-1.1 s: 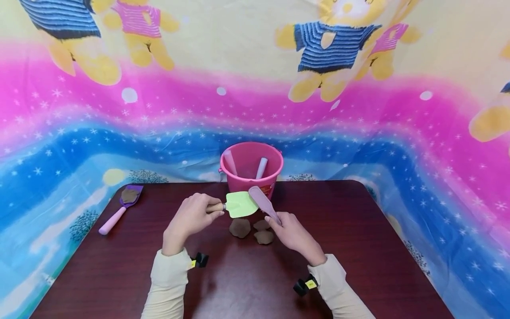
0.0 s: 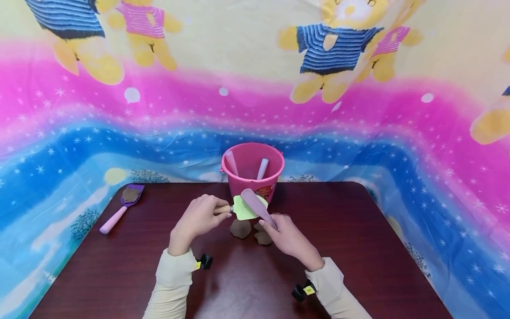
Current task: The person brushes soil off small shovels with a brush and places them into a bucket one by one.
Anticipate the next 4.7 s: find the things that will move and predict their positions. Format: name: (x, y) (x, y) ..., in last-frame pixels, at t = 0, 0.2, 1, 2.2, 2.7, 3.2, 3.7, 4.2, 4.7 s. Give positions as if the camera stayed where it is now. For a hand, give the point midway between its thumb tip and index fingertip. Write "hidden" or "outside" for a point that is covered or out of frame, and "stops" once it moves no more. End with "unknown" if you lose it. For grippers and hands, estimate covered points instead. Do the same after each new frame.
mauve cleaning brush: (259, 207) (255, 210) (256, 211) (273, 203) (276, 203) (277, 200) (278, 199) (277, 199) (274, 201)
right hand: (265, 228) (261, 231) (261, 232) (280, 223) (283, 221) (284, 220) (284, 219) (284, 220) (280, 222)

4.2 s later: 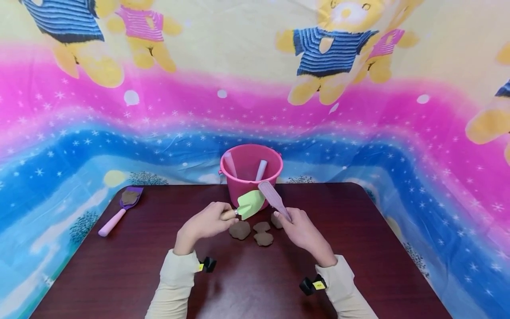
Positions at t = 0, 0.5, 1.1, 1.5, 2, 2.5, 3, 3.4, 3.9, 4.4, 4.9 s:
mauve cleaning brush: (275, 200) (272, 202) (261, 206) (256, 211) (259, 206) (263, 204) (271, 200) (275, 198) (275, 198) (263, 204) (251, 211)
left hand: (235, 222) (237, 218) (234, 219) (236, 221) (233, 220) (232, 219) (229, 218) (225, 216) (225, 216) (231, 218) (234, 219)
right hand: (282, 220) (278, 223) (266, 227) (258, 229) (266, 227) (270, 225) (277, 221) (281, 219) (281, 219) (269, 225) (258, 233)

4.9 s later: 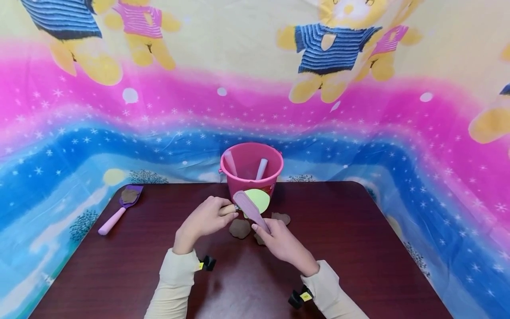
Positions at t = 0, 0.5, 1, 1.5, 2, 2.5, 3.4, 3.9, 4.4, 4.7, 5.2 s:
green shovel with wooden handle: (248, 202) (241, 204) (237, 204) (235, 203) (236, 202) (238, 203) (246, 204) (243, 204) (239, 202) stops
mauve cleaning brush: (251, 211) (257, 206) (265, 202) (269, 199) (274, 197) (261, 204) (254, 208) (262, 203) (271, 197) (275, 195) (280, 193)
left hand: (234, 218) (230, 217) (225, 215) (223, 214) (223, 214) (227, 215) (236, 218) (231, 217) stops
right hand: (258, 233) (263, 228) (270, 224) (275, 221) (280, 218) (266, 226) (259, 231) (267, 225) (275, 220) (280, 217) (284, 215)

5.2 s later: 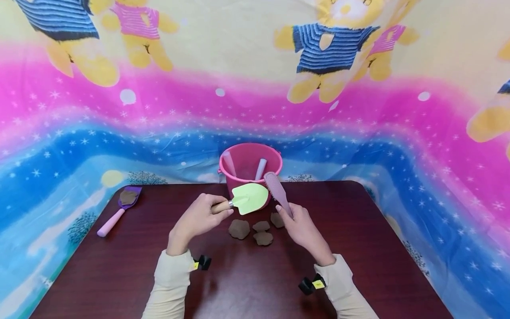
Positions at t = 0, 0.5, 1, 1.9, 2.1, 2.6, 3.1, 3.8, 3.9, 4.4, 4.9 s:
green shovel with wooden handle: (238, 201) (240, 203) (249, 202) (241, 207) (237, 205) (235, 203) (231, 194) (233, 170) (234, 169) (238, 171) (241, 175)
mauve cleaning brush: (279, 193) (268, 197) (250, 211) (262, 204) (266, 201) (274, 197) (276, 200) (278, 209) (278, 210) (274, 215) (273, 216)
left hand: (230, 216) (230, 217) (238, 217) (234, 218) (227, 218) (227, 216) (226, 207) (229, 175) (230, 173) (231, 168) (233, 169)
right hand: (283, 214) (273, 220) (256, 232) (266, 226) (270, 224) (279, 219) (283, 220) (286, 226) (285, 227) (281, 230) (281, 231)

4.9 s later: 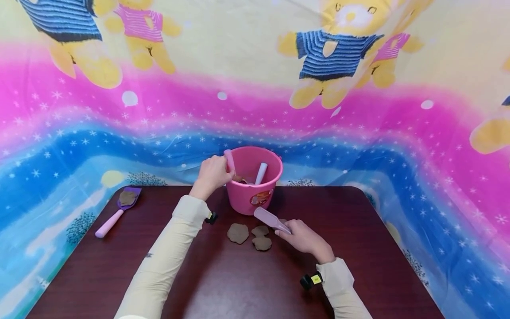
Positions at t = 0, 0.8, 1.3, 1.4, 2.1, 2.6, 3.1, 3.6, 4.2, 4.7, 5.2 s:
mauve cleaning brush: (273, 221) (271, 221) (270, 222) (270, 222) (270, 222) (269, 221) (262, 220) (256, 218) (248, 220) (251, 219) (260, 215)
purple shovel with pink handle: (120, 211) (120, 211) (121, 211) (121, 211) (124, 211) (149, 212) (197, 224) (231, 224) (236, 221) (236, 219) (232, 217)
brown soil clump: (127, 198) (127, 198) (127, 198) (127, 198) (133, 199) (160, 200) (210, 216) (242, 219) (255, 214) (253, 210) (249, 212)
left hand: (233, 172) (167, 192) (110, 215) (108, 218) (115, 224) (138, 227) (185, 234) (222, 233) (232, 231) (228, 229) (224, 226)
right hand: (280, 236) (279, 237) (278, 239) (278, 239) (279, 239) (276, 237) (270, 239) (261, 236) (256, 240) (257, 239) (264, 232)

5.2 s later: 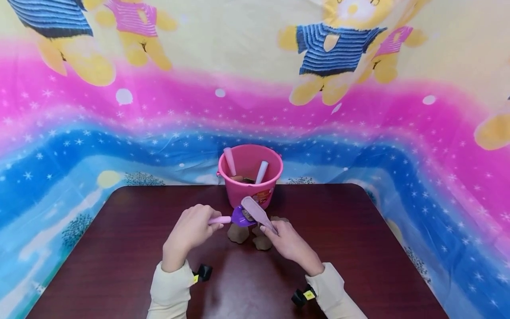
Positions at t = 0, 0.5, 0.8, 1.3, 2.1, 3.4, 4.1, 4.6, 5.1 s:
mauve cleaning brush: (260, 214) (262, 214) (262, 214) (267, 212) (259, 214) (261, 214) (270, 208) (259, 214) (253, 220)
purple shovel with pink handle: (232, 219) (230, 219) (228, 219) (221, 219) (229, 220) (226, 218) (226, 215) (234, 216) (238, 217)
brown soil clump: (249, 214) (249, 213) (248, 212) (251, 206) hidden hidden hidden (182, 217) (182, 217)
left hand: (224, 227) (223, 226) (219, 225) (212, 225) (221, 225) (218, 222) (217, 221) (226, 224) (233, 226)
right hand: (264, 232) (267, 232) (268, 232) (272, 230) (265, 232) (268, 234) (275, 228) (265, 234) (259, 240)

